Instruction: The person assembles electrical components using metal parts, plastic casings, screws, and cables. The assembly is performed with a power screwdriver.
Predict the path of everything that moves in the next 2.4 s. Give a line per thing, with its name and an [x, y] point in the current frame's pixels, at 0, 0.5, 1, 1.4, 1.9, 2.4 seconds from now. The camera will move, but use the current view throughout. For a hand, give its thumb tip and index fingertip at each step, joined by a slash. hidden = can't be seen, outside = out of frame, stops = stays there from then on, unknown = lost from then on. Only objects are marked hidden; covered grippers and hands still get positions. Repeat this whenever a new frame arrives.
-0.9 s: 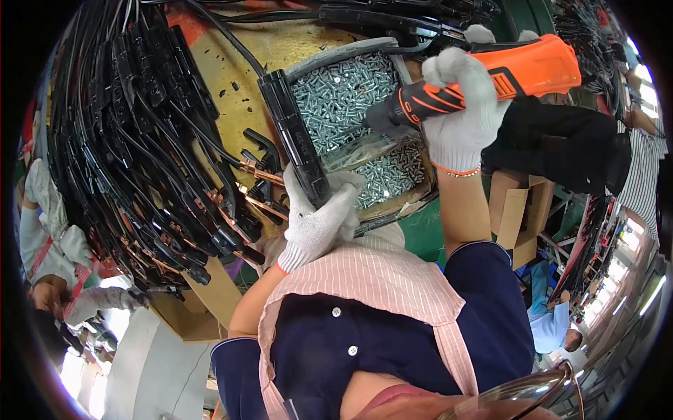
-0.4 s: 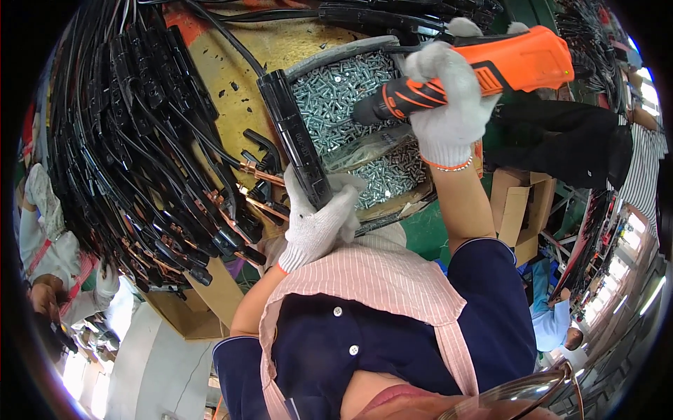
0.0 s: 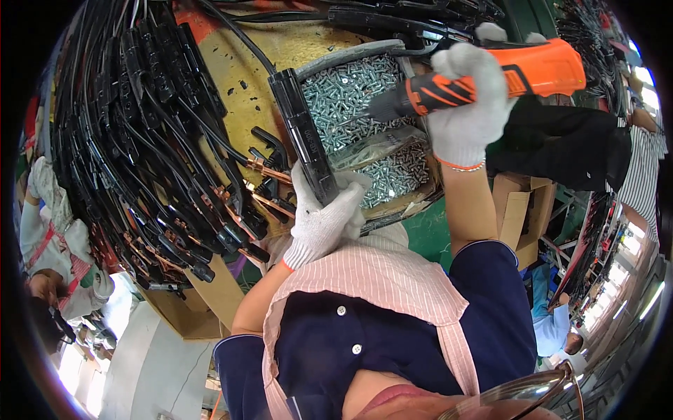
orange power screwdriver: [480, 81] [483, 124] [472, 133] [497, 188] [484, 226] [515, 196]
black plastic clamp with cable: [303, 134] [308, 128] [306, 130] [309, 126] [320, 125] [313, 126]
small silver screw: hidden [340, 177] [334, 180] [334, 192] hidden hidden
left hand: [359, 186]/[323, 161] [363, 176]/[339, 158] [361, 177]/[335, 156] [366, 175]/[331, 149] [364, 176]/[325, 145] [359, 178]/[321, 147]
right hand: [480, 58]/[504, 35] [531, 99]/[548, 80] [509, 114]/[537, 88] [540, 182]/[582, 145] [479, 214]/[557, 162] [479, 192]/[588, 152]

